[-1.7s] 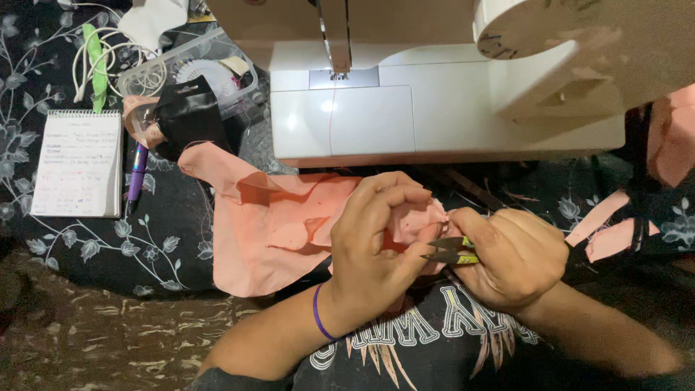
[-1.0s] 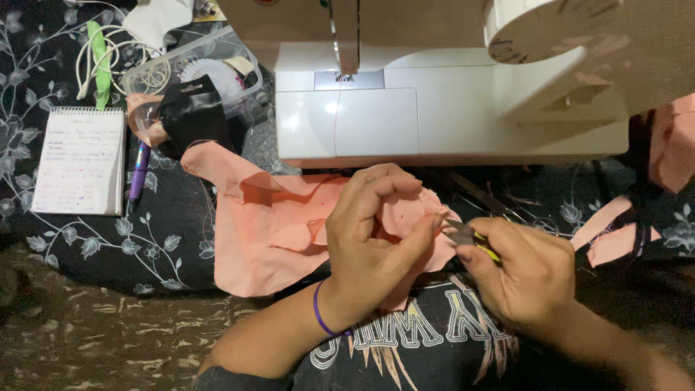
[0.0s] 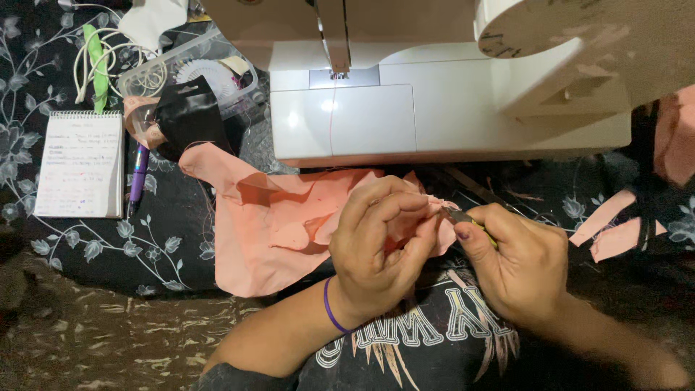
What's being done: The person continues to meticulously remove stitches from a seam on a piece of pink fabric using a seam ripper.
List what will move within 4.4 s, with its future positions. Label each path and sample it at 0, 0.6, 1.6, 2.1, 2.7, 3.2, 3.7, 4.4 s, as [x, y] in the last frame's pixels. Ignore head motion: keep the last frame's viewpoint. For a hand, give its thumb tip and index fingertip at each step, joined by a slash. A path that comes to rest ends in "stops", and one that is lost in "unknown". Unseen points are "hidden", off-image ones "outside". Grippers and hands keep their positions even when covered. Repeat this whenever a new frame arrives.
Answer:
yellow-green thread snips: [474, 225] [474, 228] [495, 200] [493, 226] [476, 231] [472, 226] [472, 230] [503, 221]
left hand: [432, 209]/[423, 200] [432, 207]/[416, 196] [442, 224]/[426, 193] [440, 215]/[421, 184] [431, 209]/[417, 185] [435, 210]/[423, 190] [435, 211]/[423, 189] [440, 216]/[431, 196]
right hand: [464, 228]/[462, 226] [464, 232]/[461, 231] [463, 214]/[458, 219] [452, 219]/[467, 201] [474, 241]/[467, 228] [464, 232]/[463, 231] [470, 238]/[465, 243] [469, 232]/[479, 217]

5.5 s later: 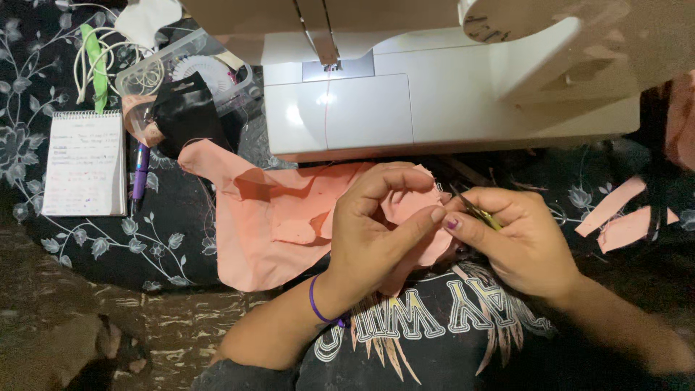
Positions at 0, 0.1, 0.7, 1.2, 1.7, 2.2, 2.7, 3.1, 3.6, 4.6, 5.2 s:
yellow-green thread snips: [484, 216] [485, 217] [462, 232] [462, 228] stops
right hand: [447, 220]/[436, 225] [449, 220]/[448, 235] [477, 235]/[457, 261] [476, 230]/[459, 258] [473, 224]/[462, 257] [472, 224]/[463, 259] [471, 226]/[462, 258] [470, 222]/[463, 255] [473, 226]/[465, 261] stops

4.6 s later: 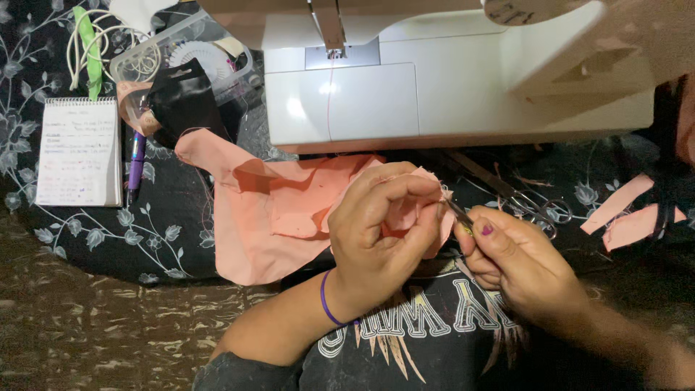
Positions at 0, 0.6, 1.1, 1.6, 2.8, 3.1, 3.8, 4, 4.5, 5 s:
yellow-green thread snips: [465, 220] [465, 221] [465, 221] [465, 222] [472, 226] [469, 227] [469, 227] [472, 229] [471, 233] [472, 236]
left hand: [434, 198]/[432, 188] [436, 199]/[435, 189] [436, 201]/[438, 193] [434, 196]/[429, 187] [442, 199]/[429, 193] [441, 199]/[431, 195] [447, 208]/[436, 196] [446, 211]/[434, 195] [449, 212]/[434, 199] [448, 220]/[435, 194]
right hand: [479, 223]/[467, 257] [478, 222]/[466, 256] [477, 221]/[477, 259] [477, 225]/[467, 260] [485, 231]/[479, 264] [484, 231]/[471, 264] [483, 233]/[480, 268] [489, 236]/[480, 267] [486, 238]/[481, 273] [486, 243]/[485, 279]

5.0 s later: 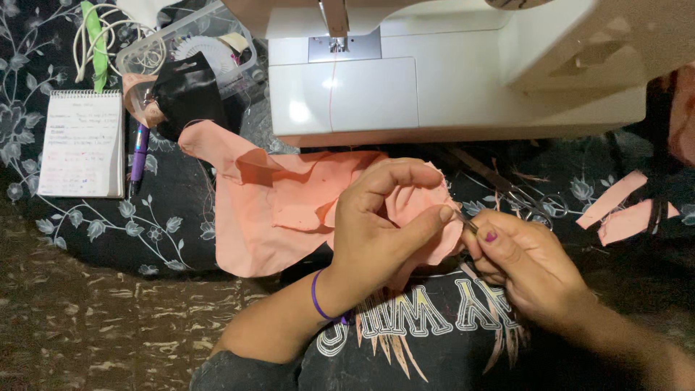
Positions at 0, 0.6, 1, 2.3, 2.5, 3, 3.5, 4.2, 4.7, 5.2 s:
yellow-green thread snips: [470, 225] [509, 243] [461, 234] [497, 172] [480, 206] [479, 201] [484, 208] [483, 197] [526, 182] [477, 203]
left hand: [447, 207]/[434, 181] [443, 200]/[432, 180] [436, 198]/[441, 181] [443, 196]/[440, 179] [440, 189]/[432, 177] [435, 191]/[437, 179] [434, 206]/[445, 176] [443, 199]/[448, 175] [438, 199]/[443, 173] [437, 198]/[445, 171]
right hand: [484, 230]/[483, 267] [469, 242]/[480, 228] [450, 214]/[459, 194] [469, 184]/[459, 191] [492, 201]/[462, 221] [493, 200]/[468, 223] [444, 205]/[452, 193] [478, 197]/[476, 180] [498, 161]/[511, 161] [460, 202]/[457, 183]

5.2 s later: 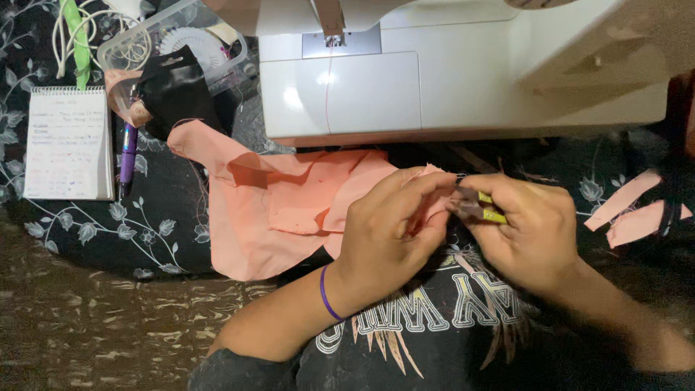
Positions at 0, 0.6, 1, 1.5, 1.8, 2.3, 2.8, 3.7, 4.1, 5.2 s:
yellow-green thread snips: [482, 207] [494, 203] [477, 249] [478, 248] [478, 248] [476, 246] [474, 242] [474, 242] [480, 239] [476, 249]
left hand: [441, 205]/[450, 177] [436, 208]/[433, 169] [444, 207]/[437, 173] [446, 206]/[443, 180] [443, 202]/[444, 183] [443, 199]/[442, 180] [447, 202]/[438, 177] [442, 204]/[440, 181] [443, 209]/[442, 183] [444, 208]/[435, 179]
right hand: [464, 206]/[461, 187] [512, 209]/[474, 217] [483, 237]/[465, 264] [479, 237]/[463, 264] [482, 236]/[464, 263] [481, 233]/[464, 260] [477, 233]/[461, 259] [476, 234]/[466, 262] [482, 227]/[479, 261] [480, 240]/[472, 271]

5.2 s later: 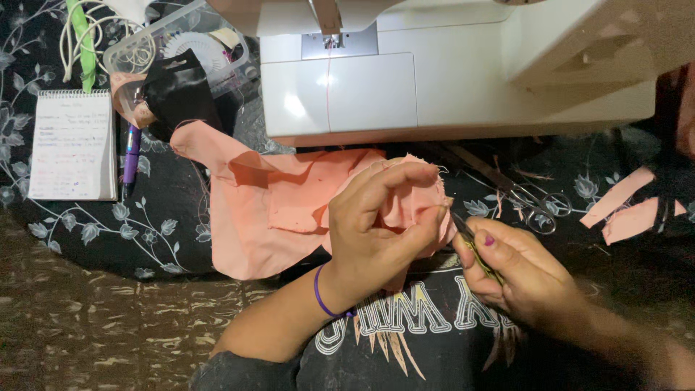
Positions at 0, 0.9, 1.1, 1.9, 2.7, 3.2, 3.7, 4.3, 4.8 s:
left hand: [439, 202]/[430, 173] [439, 204]/[428, 166] [439, 203]/[424, 163] [437, 206]/[425, 167] [442, 214]/[430, 175] [438, 214]/[430, 176] [451, 216]/[443, 183] [442, 212]/[430, 177] [443, 215]/[430, 177]

